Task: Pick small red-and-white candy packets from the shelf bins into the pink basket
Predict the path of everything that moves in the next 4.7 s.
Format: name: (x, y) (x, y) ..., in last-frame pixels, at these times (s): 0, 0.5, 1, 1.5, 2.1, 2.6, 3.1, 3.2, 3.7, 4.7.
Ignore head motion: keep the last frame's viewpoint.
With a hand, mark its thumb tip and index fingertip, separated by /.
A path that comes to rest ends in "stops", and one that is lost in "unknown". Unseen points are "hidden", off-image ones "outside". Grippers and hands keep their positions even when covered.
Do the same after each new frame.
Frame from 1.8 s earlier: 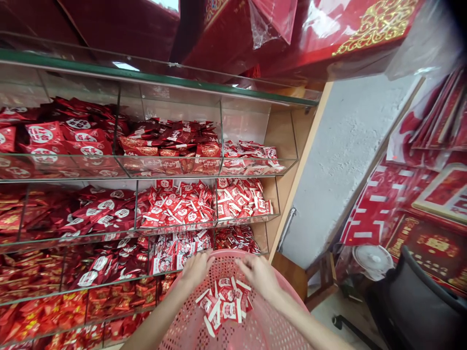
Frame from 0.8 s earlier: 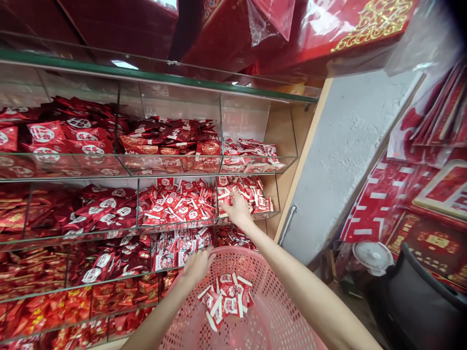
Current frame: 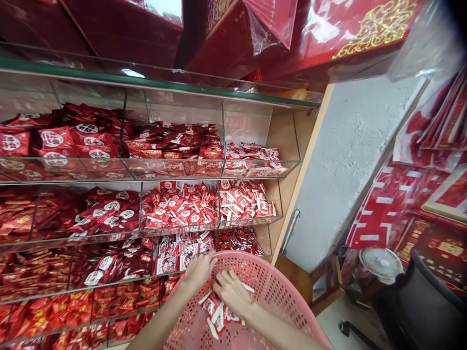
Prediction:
small red-and-white candy packet: hidden hidden (249, 208) (236, 243) (238, 268) (239, 283) hidden hidden hidden hidden
small red-and-white candy packet: hidden hidden hidden hidden hidden (270, 209) (270, 207) (271, 207) (272, 205) (233, 301)
right hand: (218, 290)/(218, 288) (235, 240)/(231, 235) (250, 208)/(248, 211) (246, 229)/(243, 234) unknown

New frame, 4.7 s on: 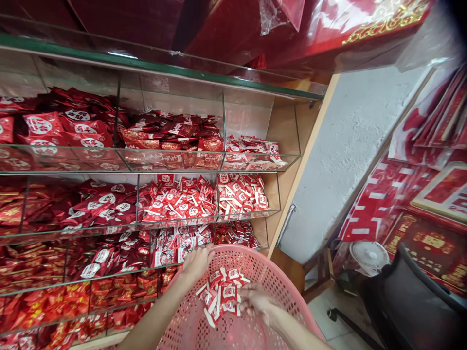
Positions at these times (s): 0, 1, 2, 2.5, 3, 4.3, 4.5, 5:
small red-and-white candy packet: hidden (262, 201) (232, 288) hidden hidden hidden hidden hidden
small red-and-white candy packet: hidden hidden hidden hidden hidden (256, 192) (260, 197) (235, 271)
right hand: (237, 288)/(241, 293) (268, 209)/(263, 204) (241, 285)/(245, 287) (232, 292)/(238, 295) (240, 266)/(245, 274) (255, 194)/(252, 194) (264, 194)/(262, 195) (245, 265)/(242, 268)

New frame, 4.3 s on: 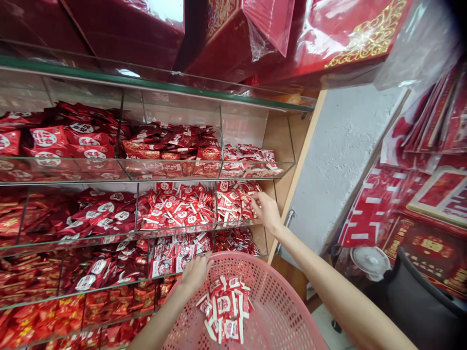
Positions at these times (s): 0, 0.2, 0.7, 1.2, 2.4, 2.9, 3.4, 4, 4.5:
small red-and-white candy packet: (254, 199) (258, 204) (235, 280) (223, 278) hidden hidden hidden hidden hidden
small red-and-white candy packet: hidden hidden hidden hidden (243, 205) (224, 277) (215, 274) hidden hidden
right hand: (253, 201)/(250, 202) (262, 202)/(260, 202) (245, 273)/(242, 277) (229, 282)/(224, 284) (247, 205)/(246, 207) (230, 267)/(236, 274) (220, 280)/(214, 269) (231, 242)/(228, 244) (237, 215)/(240, 202)

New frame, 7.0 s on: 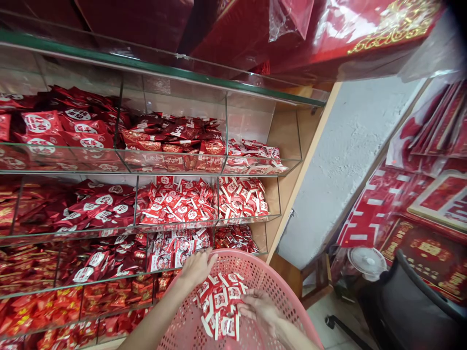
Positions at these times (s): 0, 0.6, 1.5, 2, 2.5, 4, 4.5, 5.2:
right hand: (241, 293)/(247, 294) (235, 314)/(243, 293) (229, 308)/(231, 292) (235, 320)/(232, 324) (220, 295)/(227, 292) (238, 263)/(243, 267) (237, 256)/(242, 263) (241, 199)/(239, 186)

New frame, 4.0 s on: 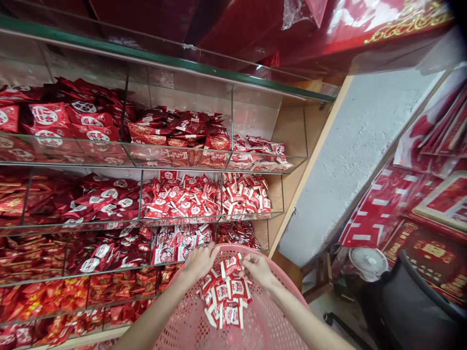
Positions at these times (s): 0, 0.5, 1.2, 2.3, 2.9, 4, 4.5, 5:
small red-and-white candy packet: hidden hidden (246, 190) (260, 301) (256, 303) (256, 313) (255, 306) (258, 313)
right hand: (240, 259)/(245, 263) (239, 251)/(244, 259) (244, 196)/(242, 183) (264, 311)/(260, 291) (251, 301)/(252, 281) (256, 303)/(253, 285) (272, 337)/(271, 336) (259, 261)/(262, 267)

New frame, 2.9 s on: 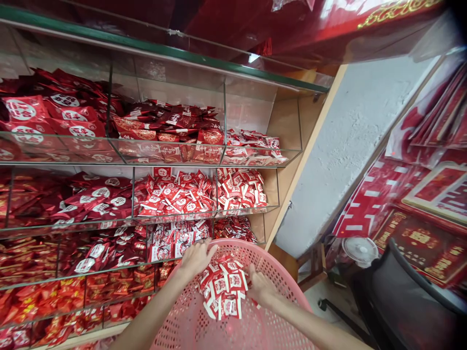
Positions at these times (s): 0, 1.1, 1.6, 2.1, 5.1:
small red-and-white candy packet: (253, 295) (253, 304) (252, 298) (257, 304) (257, 304)
right hand: (248, 294)/(249, 274) (253, 294)/(250, 278) (269, 325)/(267, 325) (255, 255)/(258, 260) (262, 304)/(249, 292)

